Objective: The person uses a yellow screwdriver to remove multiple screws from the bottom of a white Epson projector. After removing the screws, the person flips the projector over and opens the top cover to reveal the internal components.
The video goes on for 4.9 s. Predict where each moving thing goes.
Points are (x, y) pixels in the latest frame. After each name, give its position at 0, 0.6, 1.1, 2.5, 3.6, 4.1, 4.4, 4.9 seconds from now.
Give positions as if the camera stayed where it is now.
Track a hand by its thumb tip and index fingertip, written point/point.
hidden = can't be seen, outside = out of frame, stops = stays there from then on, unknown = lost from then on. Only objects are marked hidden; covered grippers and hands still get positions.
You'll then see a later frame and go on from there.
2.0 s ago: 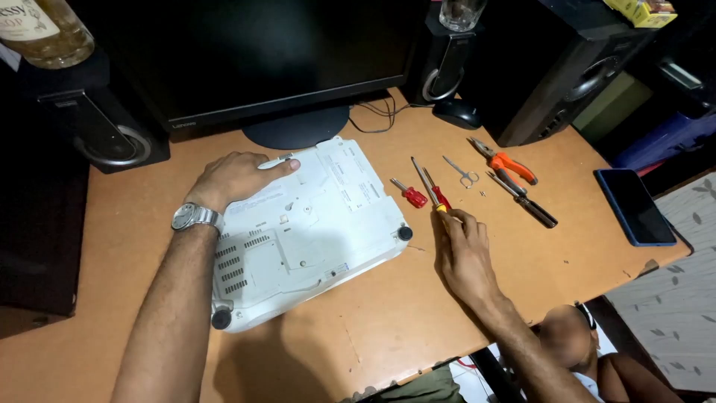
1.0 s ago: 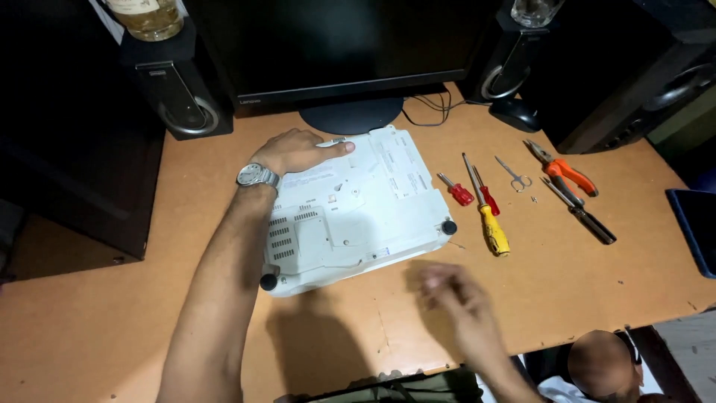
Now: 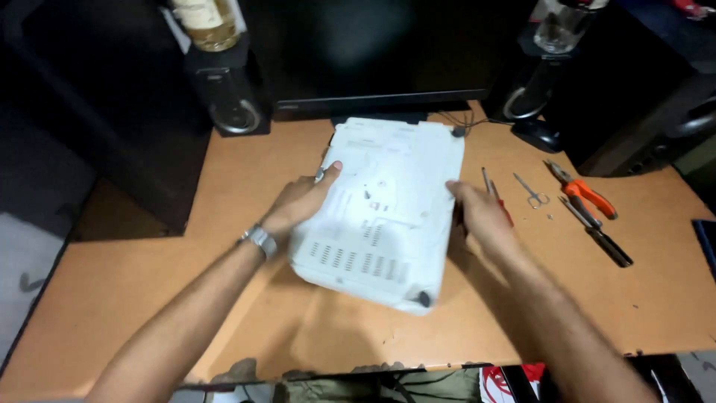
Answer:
white Epson projector: (380, 210) (380, 215) (356, 209) (352, 206) (357, 192) stops
left hand: (348, 159)/(331, 194) (355, 228)/(336, 253) (352, 236)/(341, 267) (313, 256)/(263, 190) (315, 262)/(283, 200) (399, 229)/(399, 218) (403, 241)/(400, 223) (415, 244)/(409, 222)
right hand: (451, 181)/(452, 207) (380, 150)/(391, 169) (331, 145)/(350, 152) (398, 272)/(439, 200) (425, 242)/(431, 181) (504, 191)/(508, 188) (499, 211)/(506, 206) (492, 207)/(504, 209)

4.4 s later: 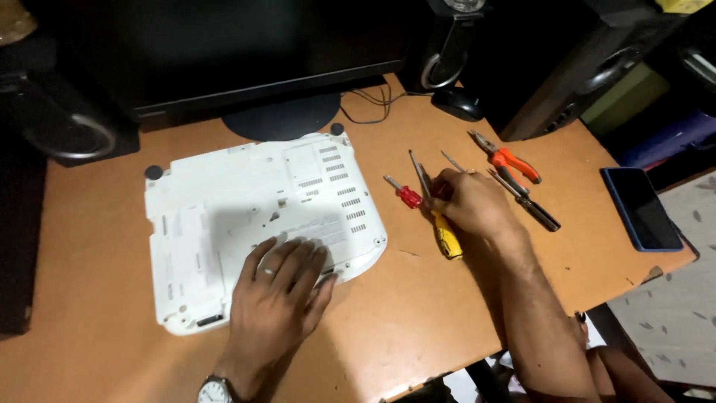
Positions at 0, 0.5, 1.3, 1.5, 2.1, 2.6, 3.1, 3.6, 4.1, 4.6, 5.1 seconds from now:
yellow screwdriver: (439, 216) (441, 216) (540, 152) (562, 147) (529, 129) (522, 131) (522, 131) (531, 129) (424, 136) (352, 147) (354, 151)
small metal screw: hidden hidden hidden hidden (470, 184) (470, 184) (468, 182) (446, 184) (349, 227) (294, 252) (293, 252)
left hand: (333, 275)/(324, 254) (347, 274)/(335, 250) (347, 273)/(334, 249) (347, 273)/(334, 249) (347, 272)/(334, 250) (347, 273)/(334, 250) (344, 272)/(334, 249) (347, 276)/(330, 247) (339, 267)/(319, 247) (306, 254)/(291, 240) (294, 248)/(296, 251)
right hand: (431, 202)/(437, 194) (424, 196)/(435, 196) (545, 131)/(543, 117) (531, 151)/(530, 119) (506, 133)/(493, 158) (501, 135)/(495, 159) (500, 133)/(491, 161) (510, 132)/(490, 153) (410, 137)/(394, 165) (341, 147)/(330, 181) (339, 156)/(326, 188)

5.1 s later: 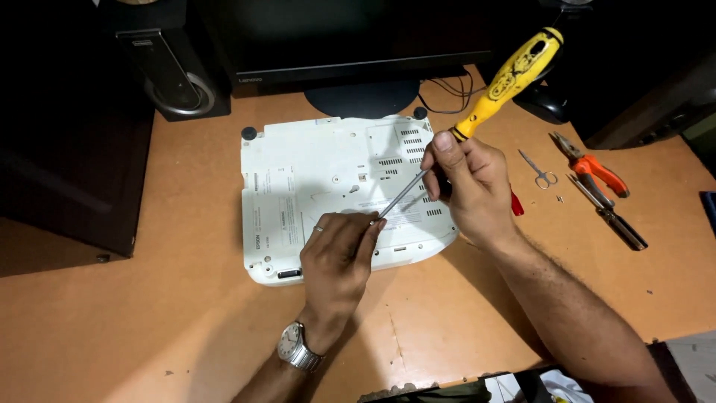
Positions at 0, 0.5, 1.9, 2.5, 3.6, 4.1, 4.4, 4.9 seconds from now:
yellow screwdriver: (468, 125) (457, 142) (493, 182) (480, 204) (455, 199) (452, 188) (442, 201) (460, 199)
small metal screw: (375, 222) (374, 224) (422, 245) (420, 244) hidden hidden hidden hidden
left hand: (378, 218)/(380, 221) (382, 215)/(378, 224) (423, 253)/(409, 221) (420, 251)/(411, 223) (432, 255)/(412, 229) (431, 238)/(430, 241) (428, 241)/(423, 245) (429, 240)/(423, 244)
right hand: (442, 131)/(419, 164) (425, 153)/(408, 182) (449, 211)/(450, 209) (443, 228)/(438, 224) (413, 229)/(439, 228) (477, 212)/(499, 111) (442, 207)/(455, 137) (477, 199)/(489, 144)

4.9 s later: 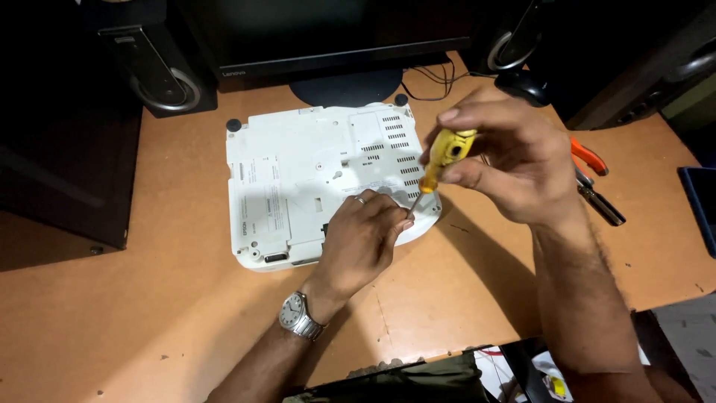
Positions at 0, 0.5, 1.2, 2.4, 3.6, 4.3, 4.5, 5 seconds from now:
yellow screwdriver: (432, 177) (428, 172) (414, 167) (417, 189) (408, 190) (705, 152) (686, 157) (666, 154)
left hand: (408, 220)/(404, 225) (405, 223)/(402, 224) (414, 223)/(403, 221) (404, 223)/(402, 224) (382, 238)/(394, 231) (396, 234)/(415, 222) (401, 230)/(419, 222) (402, 233)/(419, 221)
right hand: (443, 174)/(449, 119) (421, 184)/(434, 126) (392, 190)/(418, 116) (421, 203)/(409, 146) (391, 206)/(416, 186) (706, 147)/outside (685, 149)/(699, 140) (664, 146)/(667, 144)

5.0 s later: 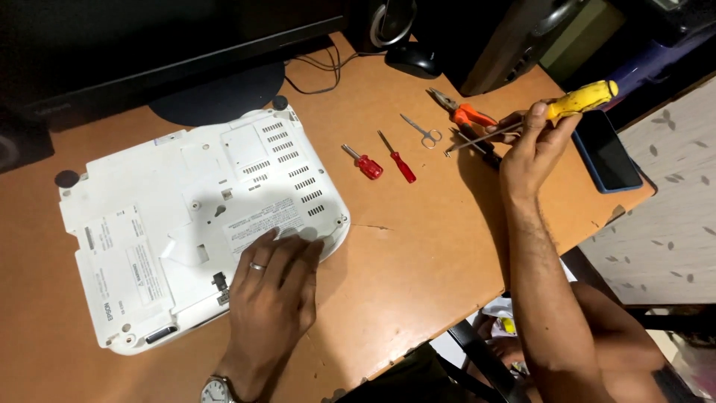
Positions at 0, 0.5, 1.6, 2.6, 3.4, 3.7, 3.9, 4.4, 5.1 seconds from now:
yellow screwdriver: (545, 113) (547, 115) (498, 118) (406, 150) (391, 166) (404, 140) (410, 133) (394, 146) (378, 154)
small metal screw: (446, 154) (442, 152) (380, 192) (320, 238) (323, 236) (342, 217) (354, 206) (352, 214) (350, 217)
left hand: (305, 261)/(320, 243) (307, 260)/(321, 243) (312, 266)/(307, 248) (302, 256)/(295, 244) (300, 256)/(298, 251) (309, 261)/(294, 241) (308, 258)/(299, 241) stops
right hand: (541, 106)/(544, 103) (545, 109)/(550, 102) (495, 115)/(487, 106) (413, 146)/(405, 130) (355, 196)/(352, 184) (363, 171)/(373, 160) (369, 162)/(380, 153) (364, 173)/(373, 169) (349, 186)/(360, 176)

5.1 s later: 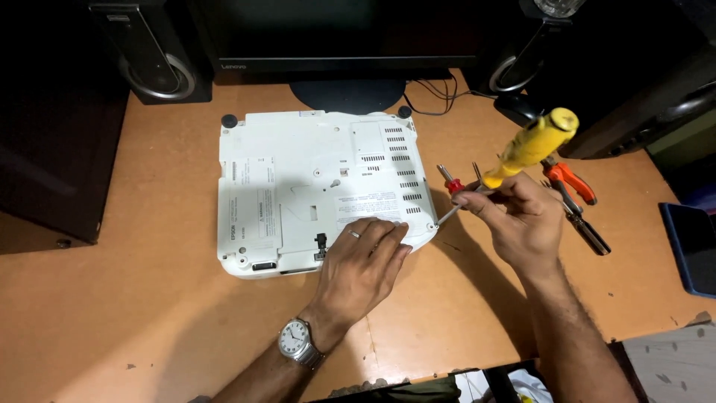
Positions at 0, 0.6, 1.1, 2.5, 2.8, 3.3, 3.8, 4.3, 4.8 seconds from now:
yellow screwdriver: (498, 175) (490, 178) (486, 179) (489, 178) (489, 174) (482, 178) (487, 179) (484, 173) (492, 177)
left hand: (410, 243)/(407, 228) (459, 227)/(450, 215) (439, 218)/(434, 229) (444, 213)/(455, 224) (459, 221)/(437, 223) (438, 213)/(450, 222) (443, 218)/(446, 221) (434, 220)/(450, 212) (435, 226)/(451, 213)
right hand: (459, 195)/(474, 189) (446, 197)/(463, 191) (505, 186)/(524, 124) (520, 176)/(506, 106) (478, 164)/(516, 117) (482, 177)/(522, 116) (495, 190)/(485, 164) (488, 195)/(473, 158) (469, 189)/(488, 165)

